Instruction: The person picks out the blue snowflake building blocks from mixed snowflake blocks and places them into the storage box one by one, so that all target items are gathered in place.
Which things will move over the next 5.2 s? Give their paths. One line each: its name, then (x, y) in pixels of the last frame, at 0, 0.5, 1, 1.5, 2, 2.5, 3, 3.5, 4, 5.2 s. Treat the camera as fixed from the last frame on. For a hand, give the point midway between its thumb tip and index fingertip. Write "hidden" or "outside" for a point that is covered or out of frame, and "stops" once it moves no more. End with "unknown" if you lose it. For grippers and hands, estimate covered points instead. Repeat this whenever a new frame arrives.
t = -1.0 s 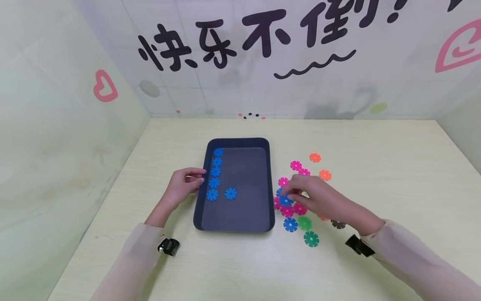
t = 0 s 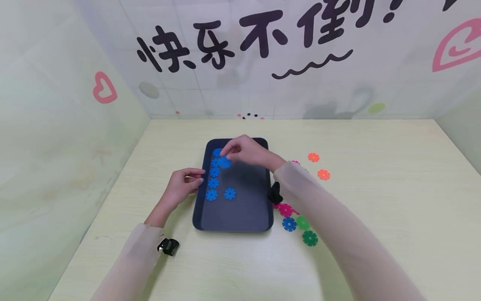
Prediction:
blue snowflake block: (225, 163) (226, 175) (229, 180) stops
right hand: (224, 157) (225, 169) (227, 174) (229, 174) (230, 164) (255, 175) (290, 190) (295, 192) stops

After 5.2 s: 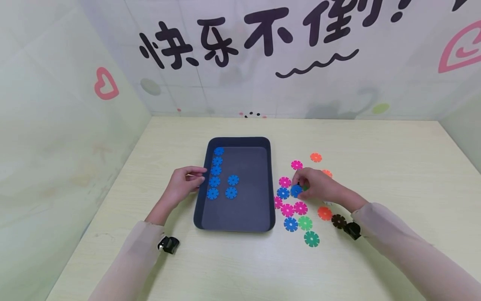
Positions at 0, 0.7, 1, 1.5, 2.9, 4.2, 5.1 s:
blue snowflake block: (296, 191) (295, 189) (282, 182) (248, 169) (235, 168) stops
right hand: (297, 193) (295, 187) (282, 179) (246, 164) (235, 162) (268, 173) (283, 196)

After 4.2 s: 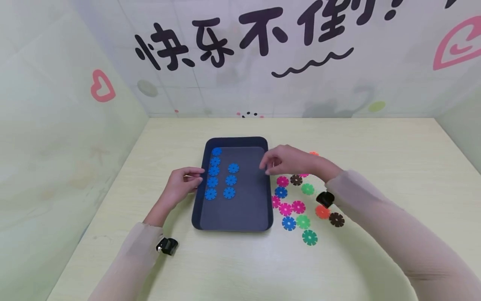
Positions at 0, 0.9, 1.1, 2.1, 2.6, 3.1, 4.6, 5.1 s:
blue snowflake block: (281, 192) (281, 192) (280, 192) (282, 191) (281, 189) (260, 173) (231, 155) (233, 157)
right hand: (265, 172) (280, 195) (280, 195) (282, 194) (281, 187) (258, 170) (232, 150) (235, 152)

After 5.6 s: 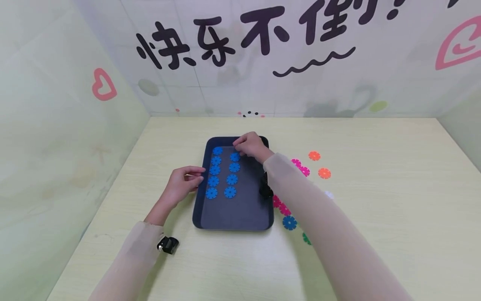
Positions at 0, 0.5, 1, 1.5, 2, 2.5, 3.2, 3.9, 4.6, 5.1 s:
blue snowflake block: (289, 222) (289, 222) (289, 222) (289, 222) (290, 220) (290, 222) (284, 222) (257, 179) (231, 150) (222, 139)
right hand: (235, 145) (238, 148) (271, 179) (288, 221) (288, 228) (288, 229) (284, 226) (259, 178) (232, 145) (224, 134)

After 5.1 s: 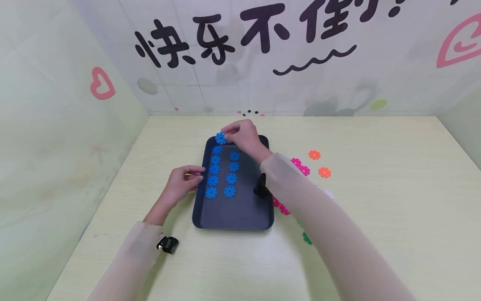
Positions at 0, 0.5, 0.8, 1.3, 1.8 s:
blue snowflake block: (221, 138) (229, 142) (233, 145) (235, 149) hidden
right hand: (224, 133) (232, 139) (236, 143) (238, 146) unknown

